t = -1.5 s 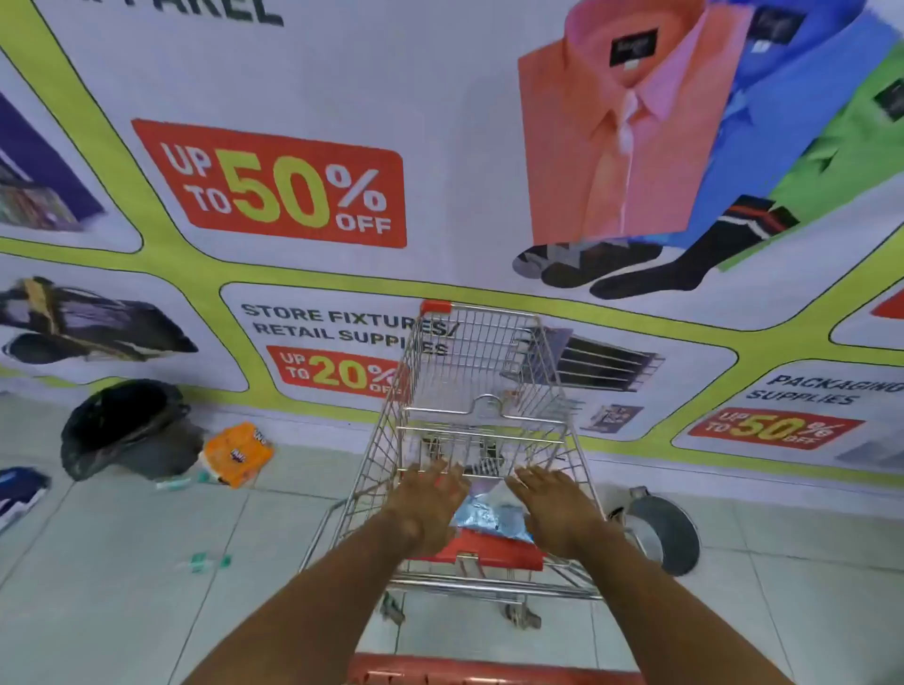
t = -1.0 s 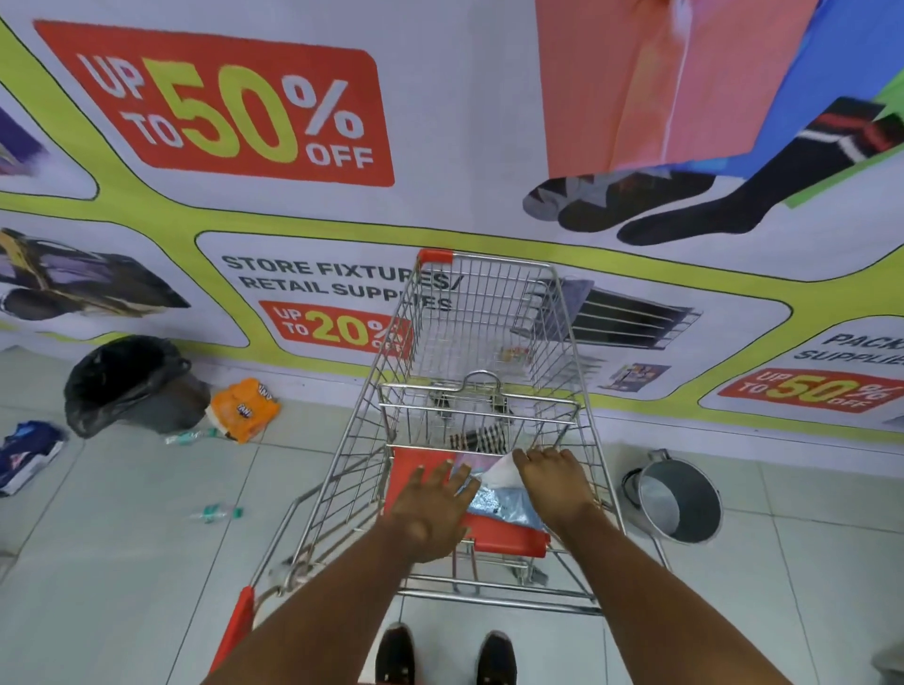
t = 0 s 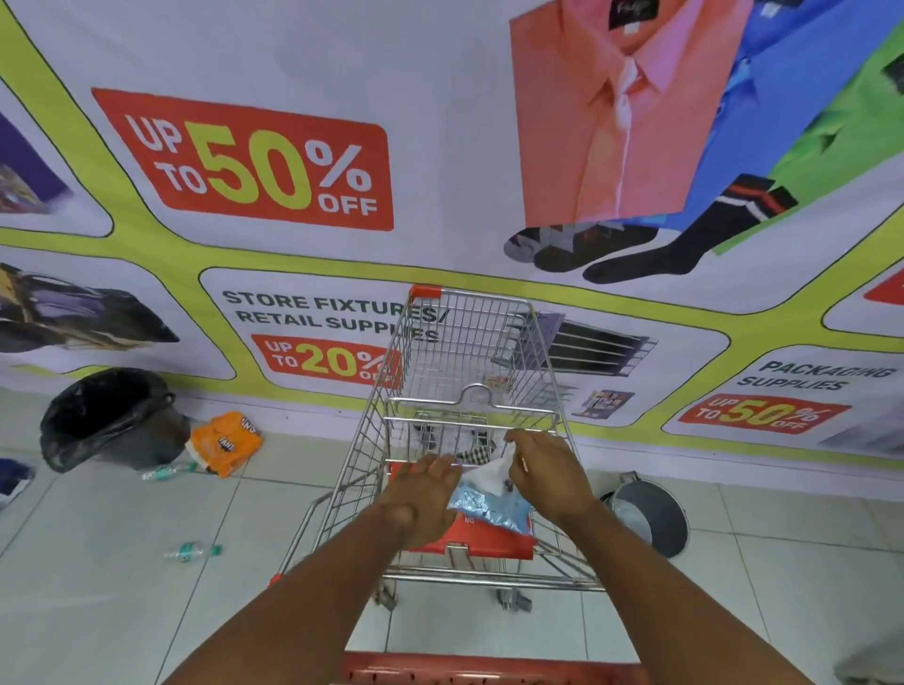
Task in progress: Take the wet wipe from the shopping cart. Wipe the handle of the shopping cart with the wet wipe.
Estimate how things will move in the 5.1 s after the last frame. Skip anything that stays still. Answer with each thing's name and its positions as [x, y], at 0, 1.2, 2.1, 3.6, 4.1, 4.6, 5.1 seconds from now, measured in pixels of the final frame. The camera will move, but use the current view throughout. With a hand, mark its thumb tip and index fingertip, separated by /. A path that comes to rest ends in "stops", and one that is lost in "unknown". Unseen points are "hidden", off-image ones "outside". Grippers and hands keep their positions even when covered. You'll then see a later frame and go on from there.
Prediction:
white wet wipe: [493, 473] [594, 353] [626, 378] [608, 657] [631, 665] [497, 662] [618, 676]
left hand: [458, 506]/[460, 459] [633, 353]/[573, 256] [635, 343]/[603, 326] [480, 568]/[494, 529] [500, 661]/[520, 583] outside/[262, 627] outside/[269, 632]
right hand: [522, 467]/[509, 440] [623, 286]/[631, 239] [648, 354]/[645, 302] outside/[609, 642] outside outside outside

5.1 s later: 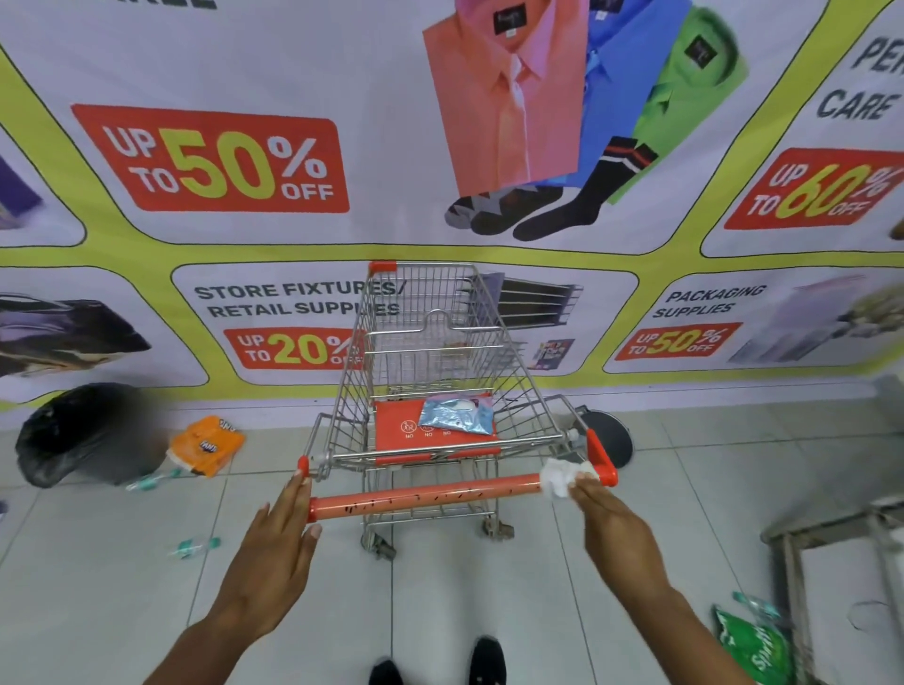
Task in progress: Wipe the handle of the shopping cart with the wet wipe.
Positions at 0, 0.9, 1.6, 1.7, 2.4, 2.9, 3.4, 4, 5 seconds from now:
white wet wipe: [564, 477] [577, 474] [503, 485] [538, 479] [499, 487] [471, 492] [481, 493] [384, 506] [347, 513]
left hand: [318, 525]/[311, 477] [314, 543]/[323, 486] [310, 542]/[317, 486] [310, 542]/[318, 488] [311, 538]/[321, 492] [308, 534]/[317, 492] [307, 537]/[317, 493] [317, 533]/[324, 494] [315, 536]/[328, 492]
right hand: [601, 544]/[574, 501] [608, 526]/[587, 486] [531, 519]/[502, 495] [576, 513]/[540, 488] [529, 519]/[498, 497] [501, 525]/[474, 500] [513, 524]/[483, 502] [409, 524]/[394, 512] [376, 523]/[358, 503]

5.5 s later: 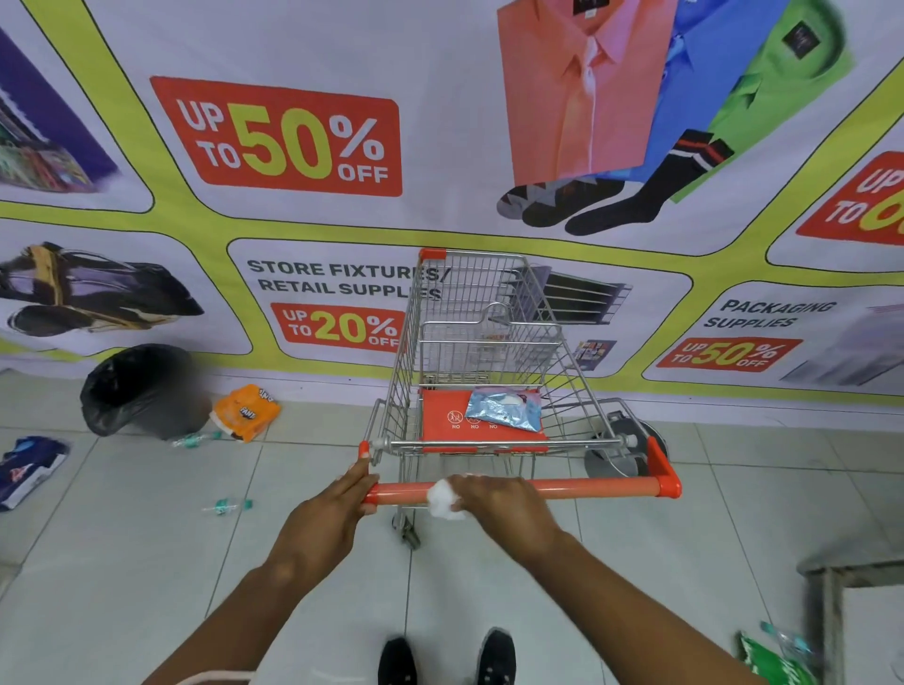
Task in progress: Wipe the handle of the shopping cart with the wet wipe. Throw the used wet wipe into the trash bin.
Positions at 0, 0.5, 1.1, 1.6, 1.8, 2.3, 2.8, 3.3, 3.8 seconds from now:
white wet wipe: [445, 499] [491, 489] [452, 490] [609, 486] [620, 486] [416, 492] [520, 477] [701, 369] [777, 360]
left hand: [360, 518]/[373, 477] [357, 510]/[366, 473] [351, 509]/[364, 470] [352, 509]/[365, 472] [353, 511]/[365, 473] [353, 505]/[363, 472] [366, 515]/[376, 482] [470, 439]/[467, 383] [729, 361]/[713, 320]
right hand: [458, 517]/[445, 497] [531, 528]/[501, 495] [489, 531]/[460, 494] [657, 530]/[619, 490] [672, 535]/[634, 494] [453, 522]/[423, 492] [535, 474]/[521, 469] [724, 370]/[724, 361] [794, 361]/[791, 357]

